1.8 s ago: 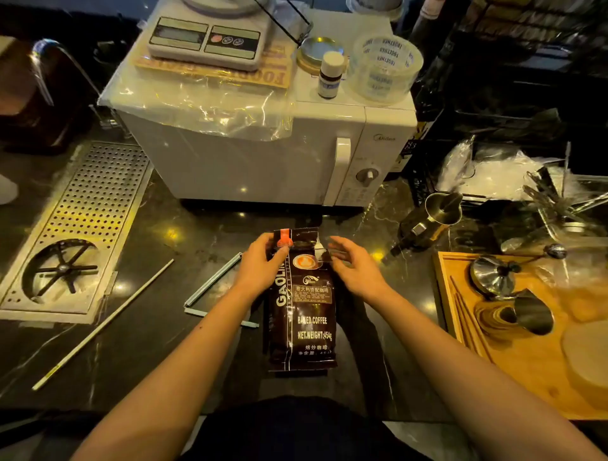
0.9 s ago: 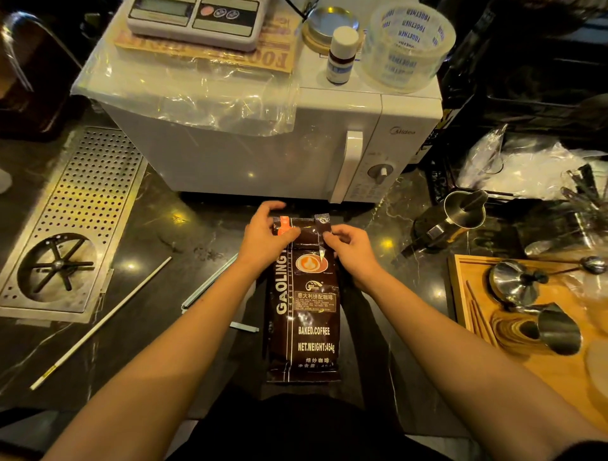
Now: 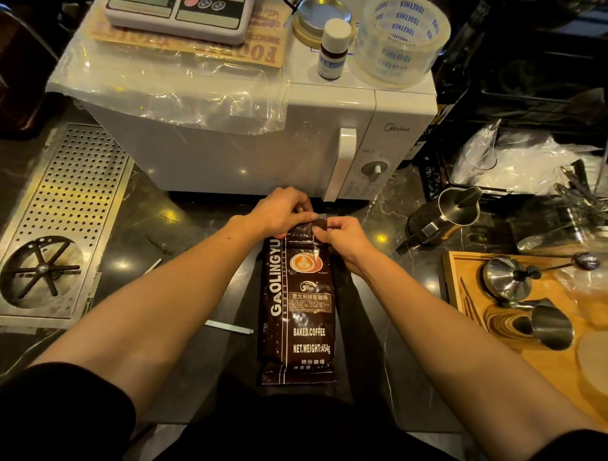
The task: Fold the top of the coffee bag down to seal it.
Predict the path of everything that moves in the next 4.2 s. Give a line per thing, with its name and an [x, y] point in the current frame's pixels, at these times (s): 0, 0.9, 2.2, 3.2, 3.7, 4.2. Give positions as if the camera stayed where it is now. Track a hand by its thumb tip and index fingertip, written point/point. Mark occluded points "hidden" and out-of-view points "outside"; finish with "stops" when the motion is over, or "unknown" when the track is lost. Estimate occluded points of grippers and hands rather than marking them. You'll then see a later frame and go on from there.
brown coffee bag with orange tag: [298, 299] [298, 317] [305, 299] [295, 324] [295, 314] [303, 302]
left hand: [316, 217]/[311, 215] [315, 280]/[319, 275] [307, 259]/[310, 252] [307, 282]/[302, 280] [293, 258]/[296, 269] [285, 247]/[292, 260]
right hand: [312, 231]/[312, 229] [331, 280]/[317, 270] [323, 260]/[324, 247] [317, 273]/[318, 276] [314, 254]/[316, 264] [330, 244]/[319, 253]

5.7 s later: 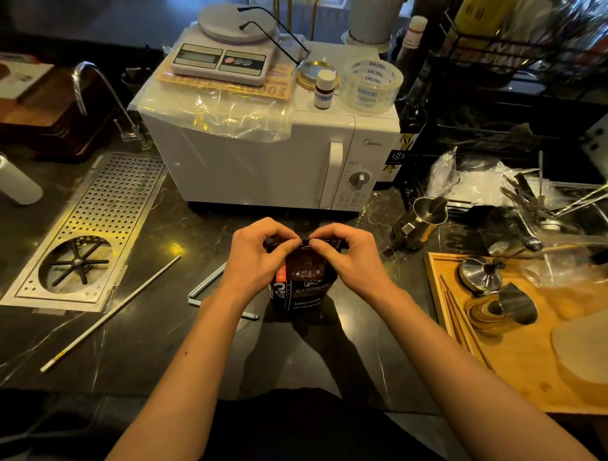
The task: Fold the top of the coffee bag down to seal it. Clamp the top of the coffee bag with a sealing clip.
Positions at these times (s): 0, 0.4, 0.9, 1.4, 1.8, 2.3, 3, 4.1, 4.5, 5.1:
brown coffee bag with orange tag: [303, 278] [303, 280] [301, 279] [301, 279] [303, 280] [297, 282] [224, 309] [157, 336] [177, 317] [248, 290]
light blue sealing clip: [206, 288] [206, 288] [206, 288] [206, 288] [206, 288] [206, 288] hidden [233, 299] [249, 261] [315, 232]
left hand: [296, 241]/[296, 240] [296, 244]/[297, 242] [290, 245]/[287, 242] [277, 244]/[281, 243] [284, 250]/[285, 239] [272, 262]/[274, 247] [190, 297]/[187, 282] [121, 335]/[107, 320] [143, 312]/[134, 297] [228, 264]/[230, 256]
right hand: [313, 242]/[310, 237] [310, 241]/[308, 242] [309, 243]/[318, 244] [319, 243]/[318, 243] [335, 243]/[332, 243] [321, 243]/[320, 240] [263, 246]/[250, 251] [206, 314]/[200, 291] [230, 282]/[236, 277] [323, 232]/[314, 225]

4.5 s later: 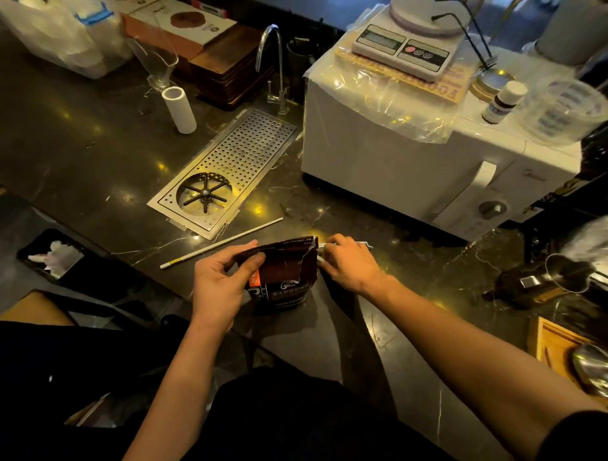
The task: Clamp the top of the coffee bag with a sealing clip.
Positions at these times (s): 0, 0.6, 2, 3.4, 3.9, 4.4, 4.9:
brown coffee bag with orange tag: [284, 273] [350, 275] [380, 283] [378, 286] [379, 284] [379, 286] [378, 289]
light blue sealing clip: [344, 247] [440, 248] [395, 258] [383, 257] [382, 255] [384, 258] [378, 257]
left hand: [260, 256]/[259, 241] [338, 244]/[346, 238] [367, 254]/[383, 238] [362, 252]/[363, 229] [353, 246]/[355, 237] [356, 251]/[353, 246] [365, 251]/[365, 242]
right hand: [320, 260]/[325, 256] [446, 250]/[438, 240] [414, 269]/[420, 254] [398, 267]/[405, 254] [398, 267]/[405, 254] [398, 268]/[403, 255] [373, 259]/[375, 243]

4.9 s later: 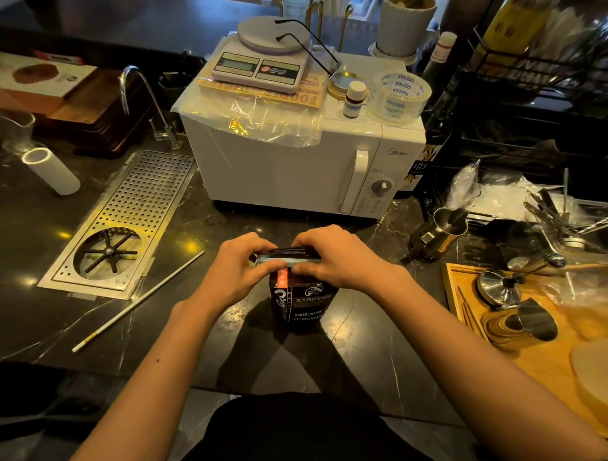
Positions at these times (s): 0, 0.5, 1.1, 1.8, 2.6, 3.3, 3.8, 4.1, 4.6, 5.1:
light blue sealing clip: [295, 260] [292, 254] [299, 260] [300, 262] [299, 255] [302, 252] [302, 256] [305, 254] [303, 253] [304, 259]
left hand: [280, 260]/[279, 251] [284, 257]/[280, 244] [291, 264]/[290, 251] [285, 265]/[282, 251] [288, 258]/[288, 250] [298, 253]/[298, 246] [302, 256]/[299, 246] [294, 255]/[296, 248] [285, 253]/[290, 251] [303, 245]/[302, 241]
right hand: [289, 264]/[289, 248] [288, 257]/[289, 240] [307, 265]/[307, 249] [331, 263]/[331, 249] [324, 259]/[326, 243] [316, 251]/[317, 242] [305, 254]/[315, 243] [318, 255]/[318, 244] [324, 254]/[324, 244] [313, 244]/[310, 241]

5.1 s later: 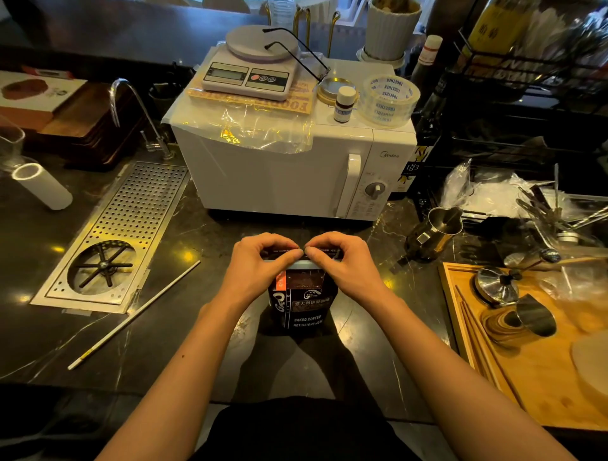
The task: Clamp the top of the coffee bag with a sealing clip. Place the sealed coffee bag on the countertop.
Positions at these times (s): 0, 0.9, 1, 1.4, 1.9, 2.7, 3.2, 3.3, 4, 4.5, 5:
brown coffee bag with orange tag: [303, 293] [304, 294] [303, 293] [302, 291] [302, 280] [303, 266] [383, 202] [409, 207] hidden hidden hidden
light blue sealing clip: [301, 265] [305, 269] [303, 267] [300, 264] [297, 247] [301, 227] [394, 157] [426, 158] hidden hidden hidden
left hand: [299, 251]/[298, 247] [295, 252]/[295, 252] [292, 251]/[294, 250] [279, 246]/[285, 243] [299, 294]/[269, 250] [298, 274]/[279, 240] [366, 222]/[351, 171] [396, 232]/[383, 174] unknown
right hand: [309, 249]/[306, 247] [323, 249]/[316, 250] [322, 248]/[316, 248] [332, 246]/[323, 246] [309, 295]/[329, 254] [312, 283]/[331, 250] [382, 242]/[431, 211] [410, 250]/[469, 221] unknown

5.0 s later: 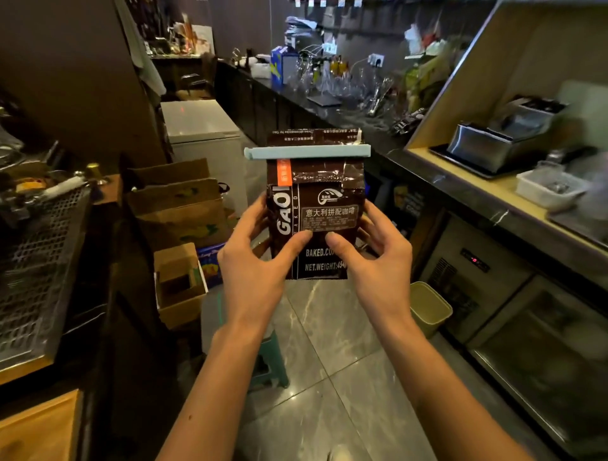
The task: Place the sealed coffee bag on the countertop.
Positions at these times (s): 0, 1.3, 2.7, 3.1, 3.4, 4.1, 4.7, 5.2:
brown coffee bag with orange tag: [315, 204] [371, 92] [383, 108] [394, 115] [397, 117] [398, 123] [402, 121] [401, 118]
light blue sealing clip: [308, 151] [371, 71] [389, 99] [402, 108] [406, 111] [407, 117] [409, 115] [409, 111]
brown coffee bag with white sticker: [409, 123] [409, 123] [409, 123] [409, 123] [409, 123] [409, 123] [422, 106] [419, 100]
left hand: [308, 235]/[270, 190] [367, 99]/[354, 85] [375, 107]/[377, 107] [385, 117]/[389, 114] [390, 116]/[393, 116] stops
right hand: [329, 238]/[353, 196] [374, 102]/[386, 90] [379, 111]/[392, 111] [389, 116]/[398, 117] [391, 119]/[401, 120] [395, 130]/[404, 129] [399, 123]/[411, 126] [399, 120]/[411, 121]

